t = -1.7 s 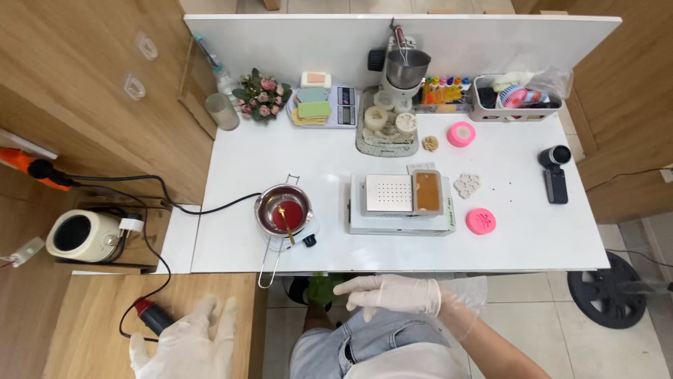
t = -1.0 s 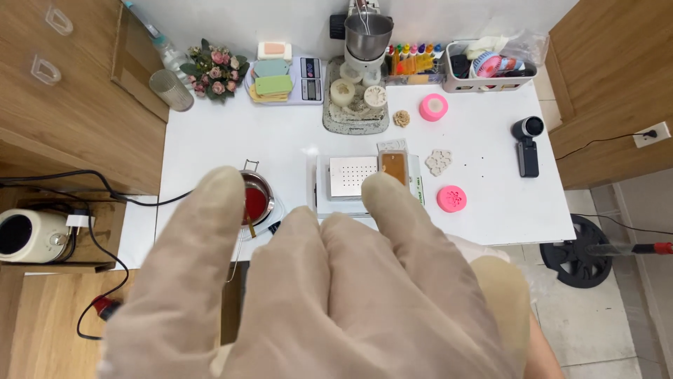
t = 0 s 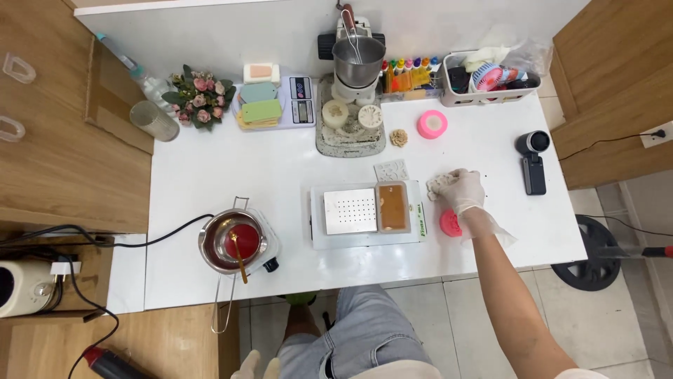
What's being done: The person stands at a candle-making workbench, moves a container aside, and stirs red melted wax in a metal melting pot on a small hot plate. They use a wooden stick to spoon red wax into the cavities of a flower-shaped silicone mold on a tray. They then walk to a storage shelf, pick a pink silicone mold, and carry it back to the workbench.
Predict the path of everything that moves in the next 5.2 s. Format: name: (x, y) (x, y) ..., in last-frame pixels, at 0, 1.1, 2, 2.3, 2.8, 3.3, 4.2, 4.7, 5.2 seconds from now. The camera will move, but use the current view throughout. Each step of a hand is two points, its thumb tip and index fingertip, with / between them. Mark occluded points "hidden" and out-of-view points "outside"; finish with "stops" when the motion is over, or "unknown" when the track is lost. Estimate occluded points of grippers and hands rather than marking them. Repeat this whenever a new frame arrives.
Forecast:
white flower-shaped silicone mold: (440, 186) (315, 225) (328, 212) stops
rectangular container of amber wax: (392, 207) (392, 207) (392, 207) (392, 207) (378, 203) (381, 199) (389, 194) (389, 201) (388, 202)
left hand: (278, 355)/(255, 343) outside outside/(259, 369) outside/(269, 364) (303, 372)/(281, 357) (302, 371)/(279, 356) (304, 373)/(281, 357) (302, 378)/(280, 360) (300, 378)/(277, 359)
right hand: (435, 190)/(454, 178) (326, 198)/(320, 190) (398, 206)/(444, 185) (355, 226)/(416, 199) (366, 222)/(413, 193) (411, 191)/(402, 188) (419, 182)/(403, 185) (404, 165)/(392, 174) (412, 174)/(398, 180)

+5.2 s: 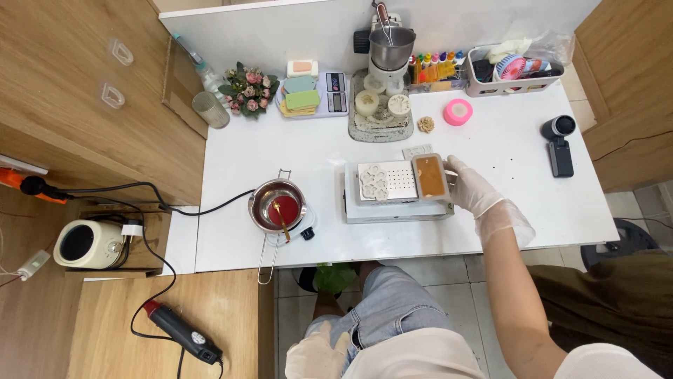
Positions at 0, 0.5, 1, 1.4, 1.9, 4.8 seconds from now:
rectangular container of amber wax: (430, 177) (435, 179) (437, 180) (443, 178) (443, 176) (493, 117)
right hand: (451, 157)/(436, 163) (459, 156)/(442, 162) (458, 166)/(442, 165) (473, 167)/(459, 168) (466, 168)/(451, 166) (537, 123)/(536, 122)

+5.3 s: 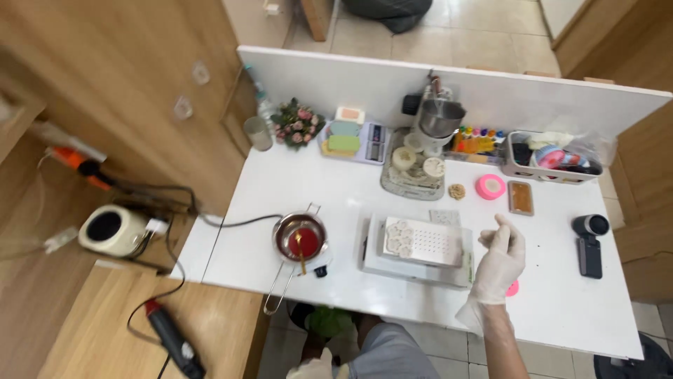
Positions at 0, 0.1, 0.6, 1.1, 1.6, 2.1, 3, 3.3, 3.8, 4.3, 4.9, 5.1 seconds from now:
steel melting pot with wire handle: (300, 238) (300, 238) (300, 238) (300, 238) (300, 238) (300, 238) (315, 240) (321, 241) (351, 245) (370, 241) stops
long thin golden spoon: (302, 256) (302, 256) (302, 256) (308, 251) (295, 247) (303, 237) (344, 231) (363, 235) (395, 255) (407, 251) (417, 244) (417, 245)
right hand: (503, 231)/(496, 222) (474, 221)/(467, 211) (313, 284)/(305, 256) (301, 262)/(305, 250) (293, 261)/(291, 254) (295, 236)/(293, 231) (353, 229)/(344, 225) (390, 231)/(376, 233) (421, 245)/(406, 251) (435, 237)/(419, 244) (448, 232)/(432, 239) (449, 232)/(432, 239)

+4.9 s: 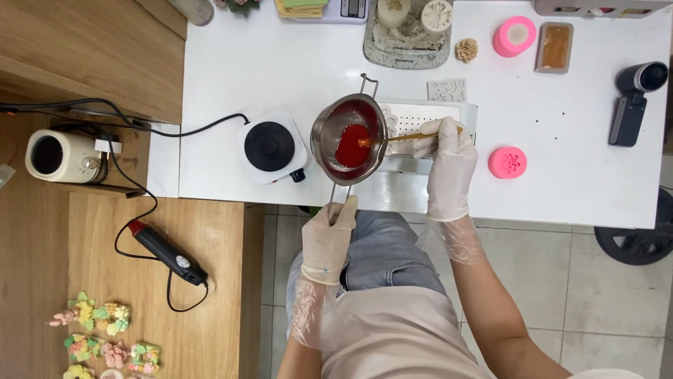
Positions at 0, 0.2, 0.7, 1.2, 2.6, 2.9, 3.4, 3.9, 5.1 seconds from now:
steel melting pot with wire handle: (349, 139) (349, 139) (331, 140) (321, 146) (344, 143) (351, 144) (357, 142) (345, 138) (336, 142)
long thin golden spoon: (409, 137) (410, 137) (423, 142) (427, 143) (402, 147) (406, 148) (413, 142) (433, 135) (424, 148)
left hand: (354, 202)/(354, 216) (353, 203)/(354, 216) (340, 201)/(341, 214) (333, 205)/(336, 215) (352, 202)/(351, 218) (359, 203)/(356, 217) (363, 201)/(360, 215) (354, 196)/(353, 210) (347, 198)/(346, 212)
right hand: (449, 121)/(427, 131) (450, 120)/(428, 130) (464, 126)/(442, 135) (465, 130)/(444, 138) (437, 134)/(420, 141) (431, 132)/(414, 142) (453, 126)/(432, 135) (475, 120)/(455, 127) (446, 144)/(439, 150)

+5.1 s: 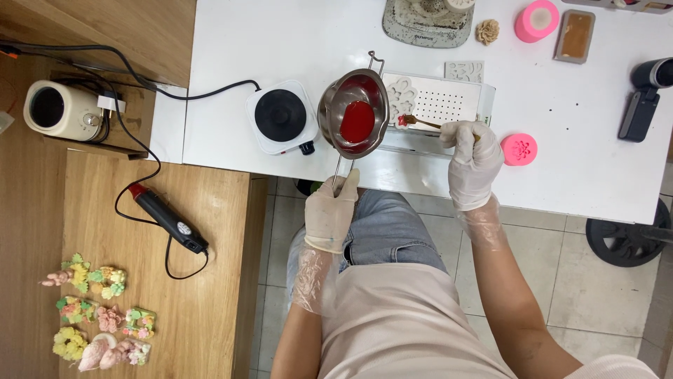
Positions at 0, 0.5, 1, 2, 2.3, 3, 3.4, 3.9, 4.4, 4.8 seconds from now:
steel melting pot with wire handle: (353, 114) (363, 110) (376, 110) (362, 111) (356, 111) (357, 110) (358, 110) (359, 105) (361, 98) (361, 93)
long thin golden spoon: (441, 127) (449, 113) (427, 120) (448, 117) (448, 119) (446, 119) (447, 118) (418, 110) (414, 103) (415, 98)
left hand: (357, 175)/(354, 190) (365, 172)/(359, 188) (372, 173)/(364, 186) (363, 172)/(358, 187) (358, 172)/(354, 187) (359, 172)/(355, 186) (359, 172)/(354, 186) (360, 168)/(355, 184) (360, 163)/(354, 175) (360, 157)/(352, 169)
right hand: (464, 124)/(455, 131) (495, 106)/(474, 111) (461, 108)/(441, 116) (491, 107)/(470, 113) (489, 108)/(468, 115) (483, 113)/(467, 117) (483, 112)/(466, 116) (461, 95)/(437, 104) (446, 87)/(425, 96) (454, 82)/(433, 92)

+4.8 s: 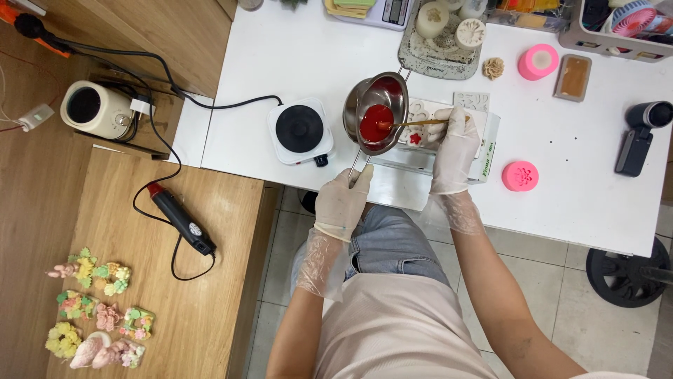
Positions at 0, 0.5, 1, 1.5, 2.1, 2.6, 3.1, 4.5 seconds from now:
long thin golden spoon: (424, 122) (446, 125) (451, 128) (435, 135) (428, 122) (425, 123) (436, 124) (449, 125)
right hand: (460, 110)/(440, 117) (485, 115)/(465, 121) (488, 118)/(468, 124) (454, 128)/(444, 134) (462, 113)/(443, 118) (457, 111)/(438, 118) (473, 114)/(451, 120) (477, 116)/(461, 122)

